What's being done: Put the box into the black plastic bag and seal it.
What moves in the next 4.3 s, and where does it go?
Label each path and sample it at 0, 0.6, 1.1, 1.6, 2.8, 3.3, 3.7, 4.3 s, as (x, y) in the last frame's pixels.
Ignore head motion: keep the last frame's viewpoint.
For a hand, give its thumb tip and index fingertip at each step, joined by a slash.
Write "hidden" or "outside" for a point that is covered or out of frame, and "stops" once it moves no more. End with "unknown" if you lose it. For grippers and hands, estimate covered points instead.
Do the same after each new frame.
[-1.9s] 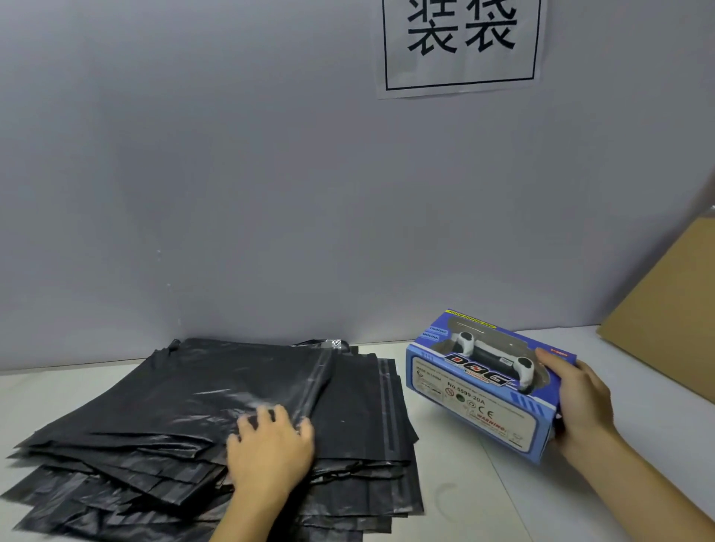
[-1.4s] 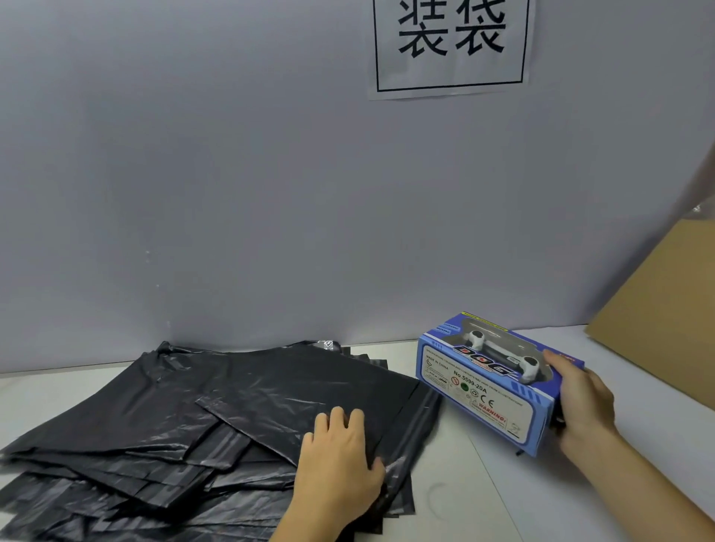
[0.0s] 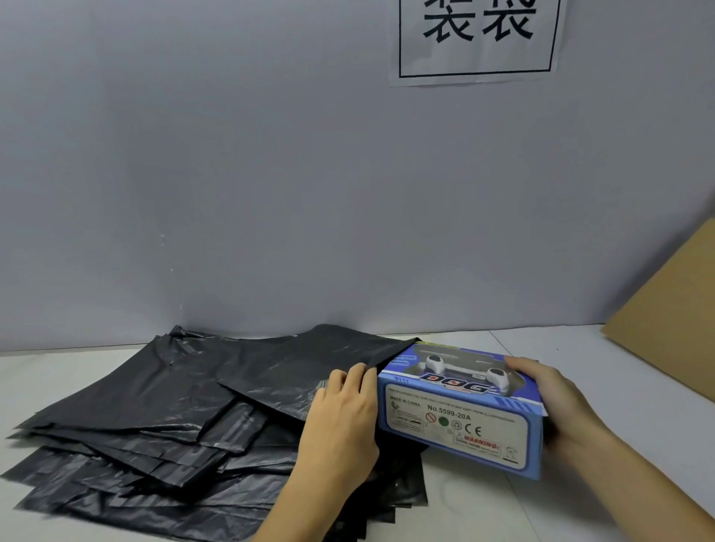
blue toy dog box with window: (464, 407) (446, 407) (453, 414) (464, 400) hidden hidden hidden hidden
black plastic bag: (318, 378) (324, 374) (344, 381) (366, 356) (395, 377) (412, 386) (402, 377) (377, 401)
left hand: (371, 409)/(379, 364) (382, 420)/(394, 353) (408, 427)/(440, 365) (326, 352)/(339, 377) (392, 377)/(405, 387) (401, 386)/(415, 402) (385, 364)/(402, 379) (343, 366)/(351, 386)
right hand: (497, 364)/(491, 379) (481, 365)/(486, 376) (479, 370)/(482, 381) (491, 362)/(490, 371) (429, 401)/(445, 360) unknown

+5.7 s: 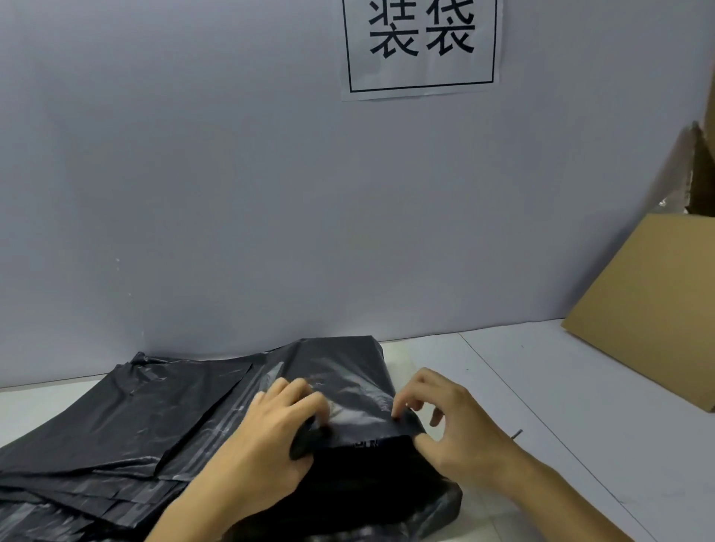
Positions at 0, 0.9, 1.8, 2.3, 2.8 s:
black plastic bag: (352, 419) (328, 423) (322, 423) (329, 420) (330, 424)
left hand: (307, 452)/(327, 429) (240, 489)/(282, 486) (239, 403)/(262, 400) (275, 437)/(259, 454) (271, 424)/(287, 419)
right hand: (415, 435)/(392, 416) (420, 473)/(385, 469) (407, 390)/(404, 407) (387, 417)/(396, 413) (392, 414)/(380, 415)

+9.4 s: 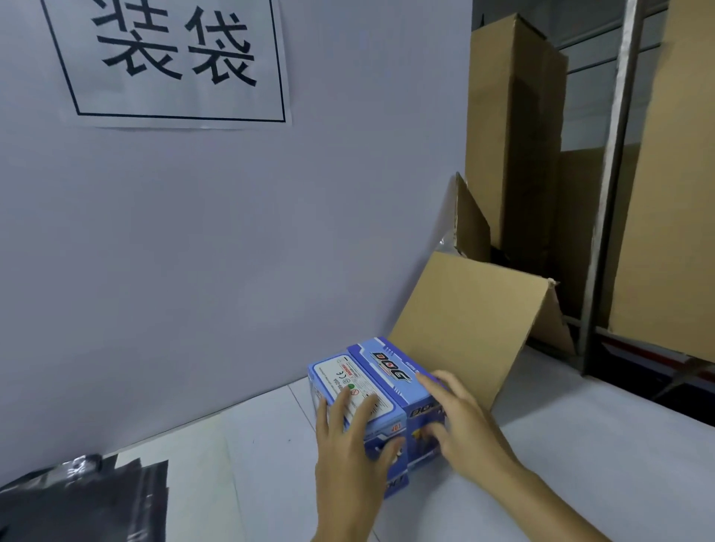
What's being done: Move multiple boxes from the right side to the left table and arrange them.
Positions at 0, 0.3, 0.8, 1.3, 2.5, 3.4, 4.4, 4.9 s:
blue toy dog box: (402, 391) (384, 369) (384, 369) (395, 362) stops
blue toy dog box: (357, 416) (343, 388) (341, 382) (357, 383) stops
blue toy dog box: hidden hidden hidden hidden outside (263, 370) (287, 401) (314, 388)
blue toy dog box: hidden hidden hidden hidden outside (173, 398) (231, 421) (264, 408)
left hand: (400, 436)/(373, 391) (375, 399)/(353, 365) (351, 411)/(347, 393) outside outside (213, 418)/(131, 340) (290, 425)/(283, 372) (317, 411)/(310, 369)
right hand: (433, 419)/(413, 373) (394, 367)/(391, 374) (416, 394)/(415, 347) outside outside (295, 409)/(289, 301) (353, 392)/(350, 362) (368, 391)/(368, 351)

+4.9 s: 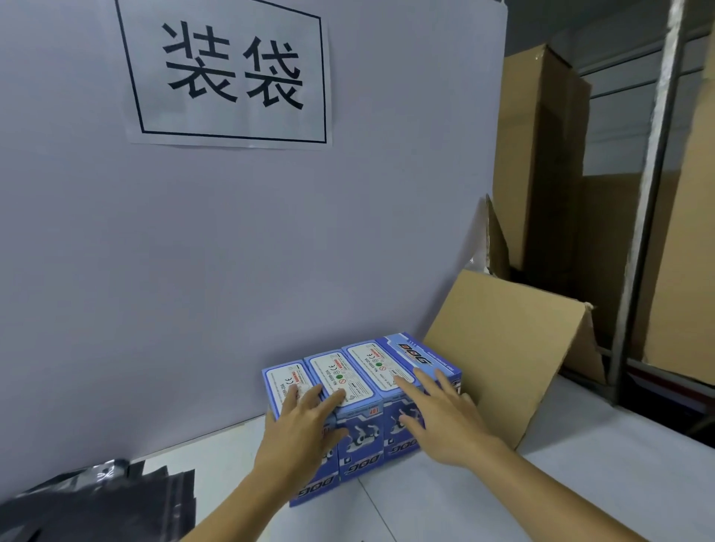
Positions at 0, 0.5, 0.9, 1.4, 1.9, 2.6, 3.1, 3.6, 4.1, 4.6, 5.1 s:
blue toy dog box: (298, 422) (303, 419) (303, 419) (303, 419) (303, 419) (303, 419) (303, 419) (303, 419) (303, 419) (303, 419) (293, 405)
blue toy dog box: outside outside outside outside outside outside (679, 250) (152, 346) (139, 442) (151, 480) (159, 463)
blue toy dog box: outside outside outside outside outside outside outside (264, 360) (201, 443) (205, 469) (219, 454)
left hand: (347, 428)/(340, 385) outside outside outside outside outside outside/(599, 237) (234, 393)/(129, 287) (194, 475)/(113, 426) (188, 510)/(133, 459) (249, 465)/(246, 403)
right hand: (398, 410)/(397, 370) (618, 444)/(586, 408) outside outside outside outside outside (261, 384)/(304, 263) (220, 453)/(230, 383) (238, 473)/(239, 428) (278, 449)/(282, 409)

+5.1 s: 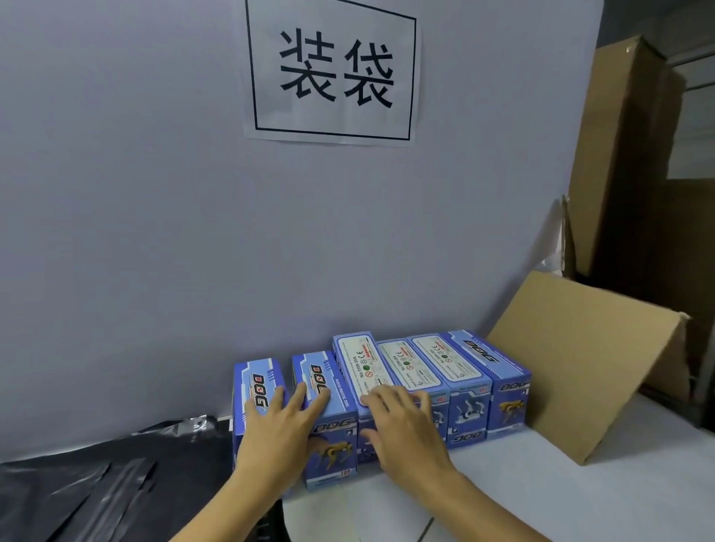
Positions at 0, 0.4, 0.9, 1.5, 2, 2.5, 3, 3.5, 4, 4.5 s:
blue toy dog box: (364, 386) (369, 400) stops
blue toy dog box: (260, 419) (255, 429) (277, 420) (271, 412) stops
blue toy dog box: outside outside outside outside outside outside outside hidden outside (689, 412)
blue toy dog box: hidden hidden hidden hidden outside outside outside outside outside (630, 426)
left hand: (331, 433)/(327, 378) (296, 453)/(263, 377) (340, 439)/(322, 369) (358, 425)/(346, 379) outside outside outside outside outside (607, 409)/(546, 413)
right hand: (357, 423)/(359, 387) (368, 419)/(379, 361) (375, 415)/(369, 375) (406, 408)/(402, 368) outside outside unknown

